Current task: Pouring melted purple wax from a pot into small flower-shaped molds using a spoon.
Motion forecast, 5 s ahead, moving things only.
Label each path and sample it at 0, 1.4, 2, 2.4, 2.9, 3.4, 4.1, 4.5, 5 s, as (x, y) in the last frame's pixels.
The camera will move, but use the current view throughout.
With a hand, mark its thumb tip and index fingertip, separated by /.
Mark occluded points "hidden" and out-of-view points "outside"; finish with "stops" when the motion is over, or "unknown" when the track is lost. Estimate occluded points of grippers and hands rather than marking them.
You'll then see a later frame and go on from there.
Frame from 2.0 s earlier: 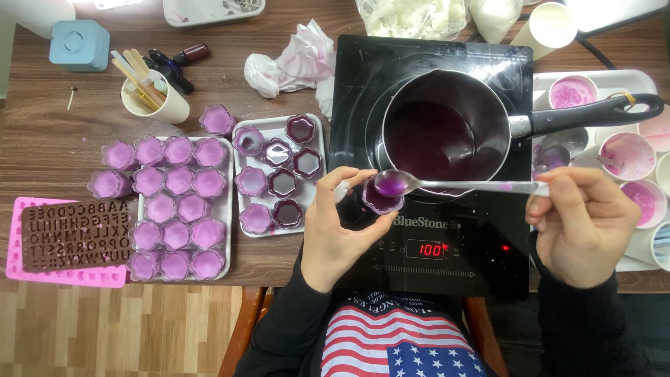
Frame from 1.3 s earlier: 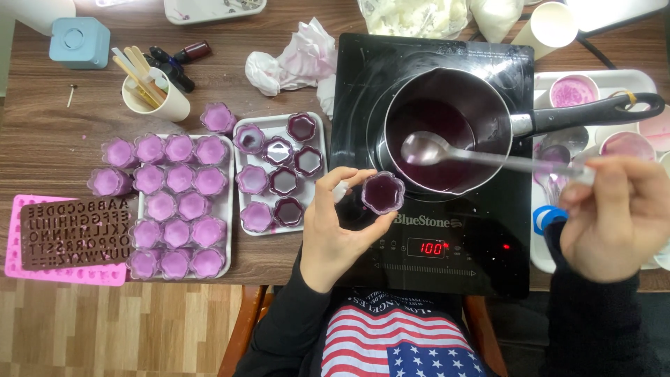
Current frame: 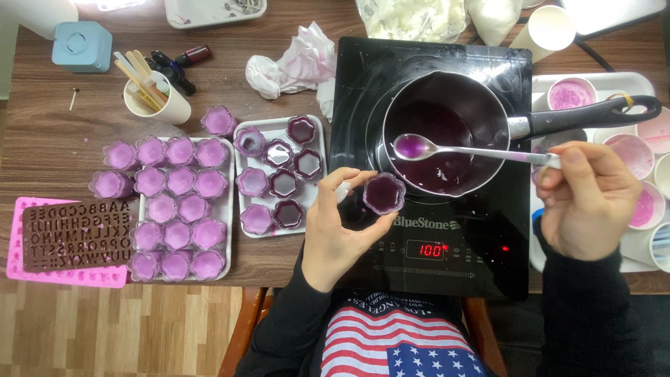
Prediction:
long metal spoon: (477, 153) (491, 149) (463, 141) (456, 154) (471, 160) (456, 207) (495, 144) (460, 148) (463, 158)
right hand: (571, 151)/(556, 160) (593, 160)/(573, 166) (522, 149)/(519, 151) (530, 157)/(522, 158) (565, 168)/(549, 173) (551, 215)/(541, 214) (585, 168)/(571, 175) (520, 154)/(515, 159) (543, 164)/(532, 167)

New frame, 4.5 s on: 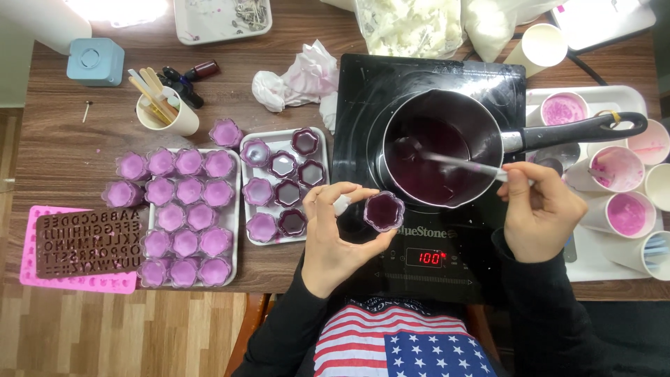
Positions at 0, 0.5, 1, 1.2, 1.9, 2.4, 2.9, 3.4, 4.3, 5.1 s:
long metal spoon: (455, 161) (458, 171) (465, 198) (454, 215) (450, 240) (450, 246) (450, 248) (450, 249) (503, 153) (452, 171)
left hand: (389, 231)/(355, 187) (391, 230)/(357, 187) (393, 226)/(355, 184) (393, 227)/(355, 184) (393, 227)/(359, 184) (394, 228)/(361, 185) (396, 230)/(359, 184) (395, 229)/(357, 185) (394, 222)/(354, 175) (401, 220)/(355, 177)
right hand: (511, 167)/(507, 172) (534, 176)/(523, 180) (557, 202)/(543, 206) (545, 219)/(535, 220) (542, 254)/(543, 251) (535, 256)/(545, 265) (522, 266)/(540, 265) (527, 276)/(537, 270) (595, 172)/(583, 182) (514, 168)/(506, 173)

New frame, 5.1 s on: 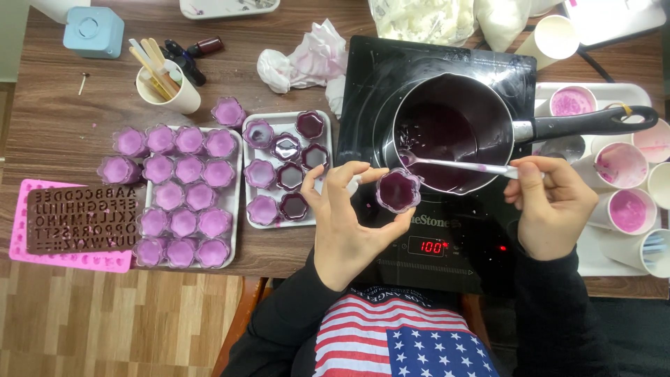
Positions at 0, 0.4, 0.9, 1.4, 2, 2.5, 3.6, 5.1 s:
long metal spoon: (461, 164) (481, 152) (490, 175) (474, 215) (489, 139) (460, 163) (467, 204) (475, 149)
right hand: (524, 163)/(515, 168) (563, 162)/(551, 170) (592, 181)/(574, 186) (581, 236)/(581, 232) (562, 152)/(553, 157) (524, 160)/(517, 164) (573, 211)/(567, 207) (556, 151)/(545, 158)

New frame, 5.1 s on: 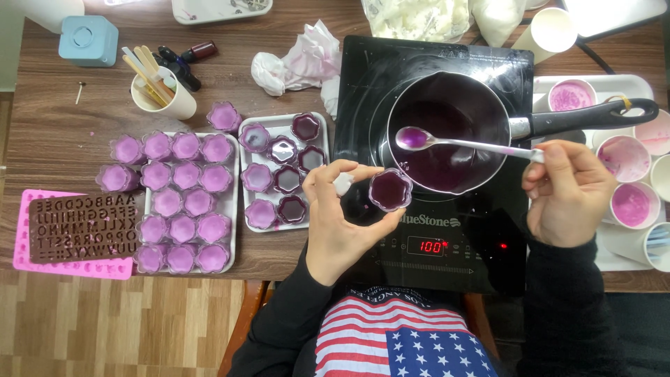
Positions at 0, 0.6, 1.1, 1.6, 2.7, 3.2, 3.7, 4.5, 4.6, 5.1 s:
long metal spoon: (472, 146) (478, 176) (477, 204) (485, 135) (489, 159) (472, 206) (512, 153) (512, 135) (511, 131) (423, 129)
flower-shaped mold with dark purple wax: (389, 190) (392, 189) (392, 187) (389, 188) (390, 187) (391, 188) (391, 190) (369, 194) (364, 194) (342, 189)
left hand: (397, 211)/(363, 165) (400, 211)/(369, 162) (398, 209)/(370, 161) (396, 209)/(361, 162) (397, 208)/(358, 161) (398, 211)/(368, 163) (398, 209)/(359, 161) (377, 213)/(336, 169) (374, 211)/(329, 170) (359, 207)/(307, 173)
right hand: (553, 146)/(542, 153) (581, 167)/(563, 174) (598, 221)/(595, 216) (563, 147)/(553, 151) (592, 157)/(574, 165) (589, 217)/(586, 211) (630, 167)/(608, 177) (562, 161)/(581, 150) (572, 165)/(596, 151) (400, 195)/(405, 158)

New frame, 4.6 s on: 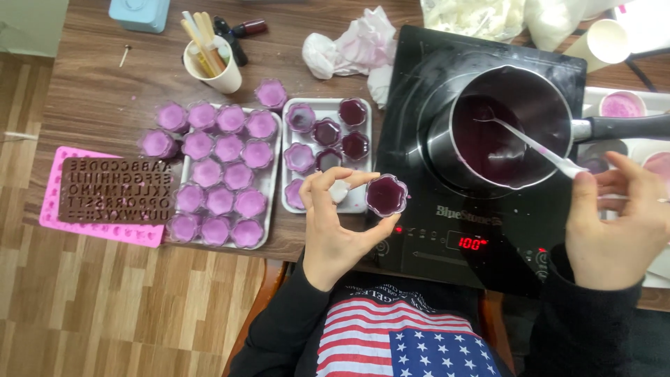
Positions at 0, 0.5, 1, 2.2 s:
long metal spoon: (532, 143) (486, 133) stops
flower-shaped mold with dark purple wax: (386, 196) (365, 190) (354, 187) (372, 182)
left hand: (393, 214)/(355, 170) (378, 209)/(333, 171) (369, 200)/(323, 177) (355, 218)/(324, 184)
right hand: (581, 180)/(605, 168) (423, 199)/(435, 162) (352, 213)/(351, 149) (364, 198)/(364, 143)

